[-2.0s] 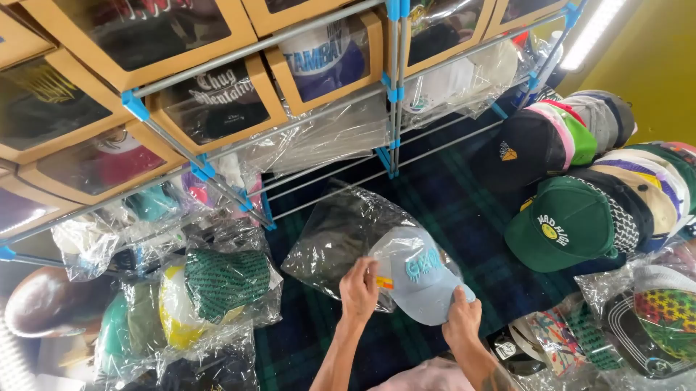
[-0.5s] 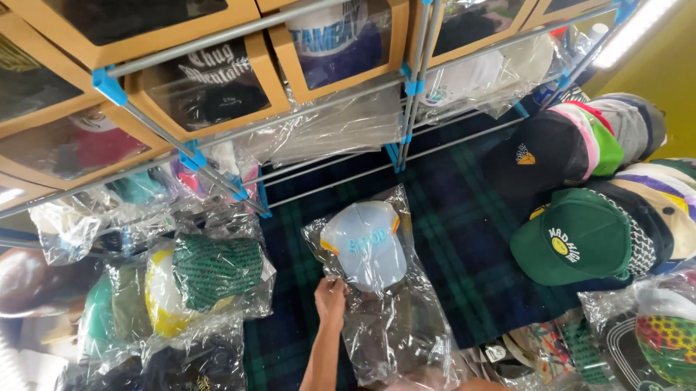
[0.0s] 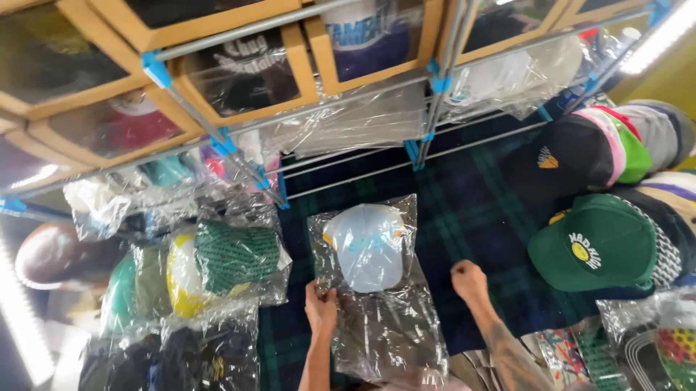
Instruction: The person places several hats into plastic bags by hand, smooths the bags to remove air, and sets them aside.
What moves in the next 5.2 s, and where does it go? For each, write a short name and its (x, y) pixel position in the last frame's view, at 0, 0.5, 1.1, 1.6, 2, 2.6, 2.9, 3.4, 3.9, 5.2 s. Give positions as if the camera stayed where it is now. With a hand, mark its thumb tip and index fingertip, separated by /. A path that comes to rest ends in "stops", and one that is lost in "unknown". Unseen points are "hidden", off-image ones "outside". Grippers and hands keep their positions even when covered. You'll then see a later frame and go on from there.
light blue cap: (368, 247) (365, 250) (379, 276) (356, 209) (364, 272) (366, 268) (365, 264) (362, 264) (332, 232) (343, 259)
clear plastic bag: (376, 291) (376, 291) (387, 309) (359, 214) (363, 270) (366, 269) (365, 265) (362, 268) (330, 240) (341, 260)
left hand: (335, 289)/(320, 278) (344, 302)/(313, 278) (343, 293)/(335, 261) (315, 262)/(315, 262) (356, 299)/(340, 276) (373, 282)/(345, 260) (370, 282)/(341, 261) (338, 280)/(333, 283) (343, 267)/(316, 271) (339, 292)/(331, 273)
right hand: (458, 276)/(453, 272) (432, 276)/(427, 278) (431, 270)/(418, 240) (436, 232)/(439, 239) (410, 287)/(413, 264) (385, 274)/(399, 243) (385, 273)/(399, 243) (406, 274)/(404, 270) (428, 243)/(404, 249) (390, 262)/(387, 245)

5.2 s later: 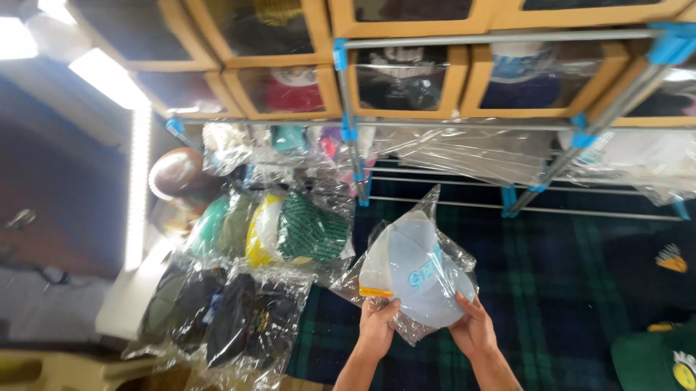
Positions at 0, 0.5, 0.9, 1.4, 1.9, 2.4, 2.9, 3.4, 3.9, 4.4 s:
light blue cap: (415, 272) (298, 294) (284, 322) (280, 317) (278, 322) (279, 311) stops
clear plastic bag: (413, 272) (297, 291) (285, 322) (280, 317) (279, 322) (279, 310) stops
clear plastic bag: hidden hidden hidden hidden hidden hidden hidden (467, 158) (454, 185) (437, 281)
left hand: (398, 300)/(394, 280) (291, 328)/(278, 315) (281, 328)/(244, 322) (283, 314)/(249, 304) (288, 318)/(256, 307) (397, 311)/(397, 298) (493, 182)/(510, 153) (477, 164)/(501, 145) (474, 146)/(494, 133) (482, 215)/(483, 198)
right hand: (457, 293)/(456, 276) (340, 292)/(337, 270) (322, 312)/(330, 307) (313, 307)/(325, 303) (313, 313)/(325, 306) (414, 301)/(414, 304) (498, 188)/(492, 191) (493, 185)/(483, 192) (482, 237)/(467, 246) (485, 315)/(479, 323)

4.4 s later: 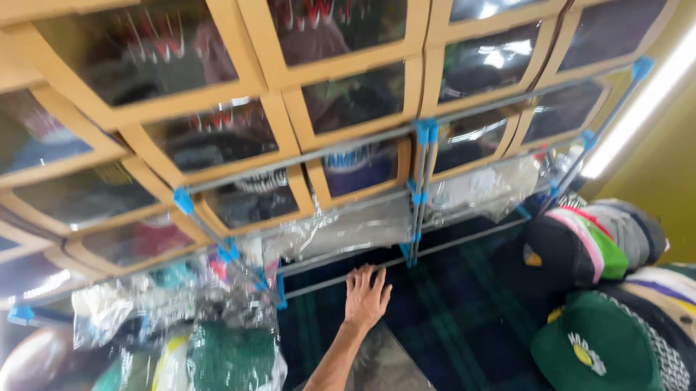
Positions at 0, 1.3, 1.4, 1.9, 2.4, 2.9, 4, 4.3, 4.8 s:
green cap with yellow smiley logo: (593, 345) (593, 345) (593, 345) (593, 345) (593, 345) (593, 345) (579, 336) (567, 324) outside
clear plastic bag: (381, 364) (358, 380) (366, 376) (390, 368) (383, 367) (380, 358) (380, 358) (380, 358) (366, 351)
left hand: (389, 284)/(383, 268) outside outside outside outside outside outside outside outside
right hand: (437, 378)/(435, 390) (405, 342)/(400, 345) (439, 328)/(432, 330) (397, 269)/(395, 254) (372, 353)/(370, 331) (460, 344)/(463, 332) (560, 357)/outside (558, 346)/(568, 341) outside/(508, 390)

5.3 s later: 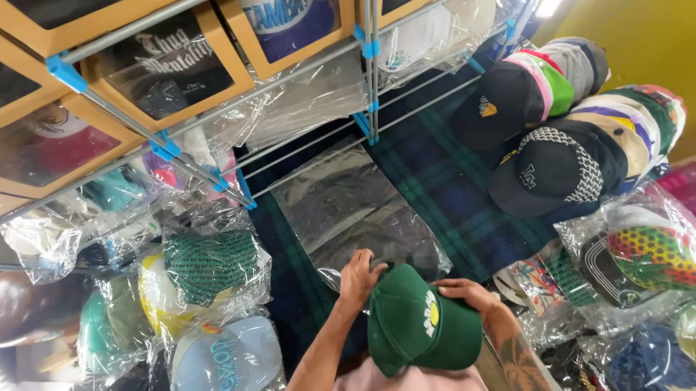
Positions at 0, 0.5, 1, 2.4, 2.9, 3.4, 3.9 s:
green cap with yellow smiley logo: (420, 323) (415, 276) (393, 266) (344, 238) (360, 204) (349, 199) (341, 201)
clear plastic bag: (357, 220) (343, 207) (337, 216) (338, 235) (366, 212) (356, 215) (358, 239)
left hand: (388, 265)/(372, 257) (350, 268)/(364, 251) (365, 269)/(364, 258) (402, 237)/(395, 211) (449, 272)/(444, 251) (373, 274)/(331, 266) (354, 311)/(360, 311)
right hand: (433, 294)/(425, 287) (449, 275)/(443, 281) (429, 262)/(426, 260) (386, 252)/(381, 253) (392, 251)/(396, 230) (377, 218)/(374, 233) (366, 221)/(369, 229)

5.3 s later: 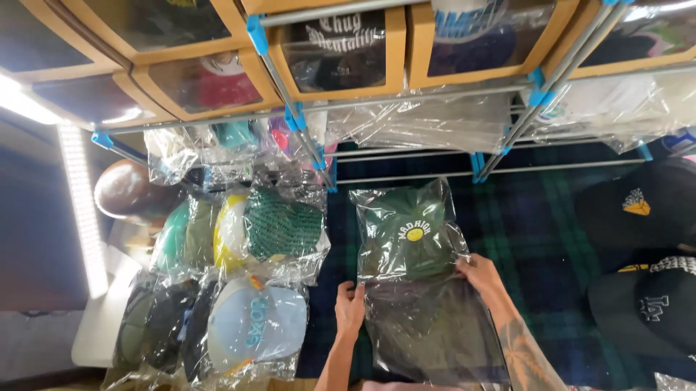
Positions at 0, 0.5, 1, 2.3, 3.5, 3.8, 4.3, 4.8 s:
green cap with yellow smiley logo: (408, 231) (417, 238) (414, 237) (410, 269) (457, 241) (424, 233) (441, 273) (426, 282)
clear plastic bag: (422, 277) (421, 290) (414, 236) (410, 268) (456, 244) (425, 228) (443, 280) (431, 290)
left hand: (362, 282)/(355, 280) (372, 267)/(361, 238) (360, 277)/(362, 274) (399, 281)/(371, 256) (399, 239)/(411, 230) (391, 227)/(396, 232) (403, 263)/(396, 246) (379, 266)/(370, 264)
right hand: (459, 258)/(457, 263) (475, 262)/(482, 226) (478, 276)/(478, 280) (428, 282)/(449, 257) (497, 264)/(502, 231) (446, 287)/(453, 251) (489, 262)/(480, 252) (471, 260)/(464, 256)

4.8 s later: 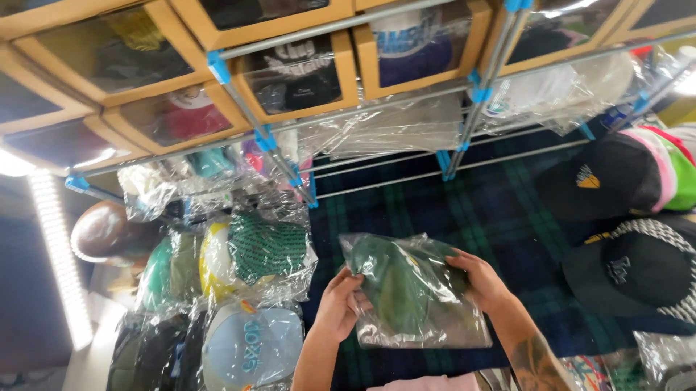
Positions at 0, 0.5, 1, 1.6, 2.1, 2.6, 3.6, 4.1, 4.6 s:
green cap with yellow smiley logo: (408, 286) (329, 258) (154, 261) (159, 260) (159, 250) (159, 250) hidden hidden hidden
clear plastic bag: (413, 292) (331, 265) (152, 261) (157, 260) (158, 249) (158, 249) hidden hidden hidden
left hand: (361, 277)/(352, 276) (282, 270)/(277, 248) (104, 266)/(102, 247) (107, 265)/(103, 251) (345, 295)/(348, 290) (408, 162)/(407, 130) (404, 125)/(412, 112) (410, 142)/(414, 108) (380, 125)/(398, 109)
right hand: (447, 259)/(440, 255) (371, 254)/(368, 245) (197, 249)/(219, 238) (200, 258)/(216, 255) (368, 306)/(364, 308) (421, 174)/(416, 172) (428, 131)/(422, 132) (427, 131)/(426, 132) (432, 133)/(425, 140)

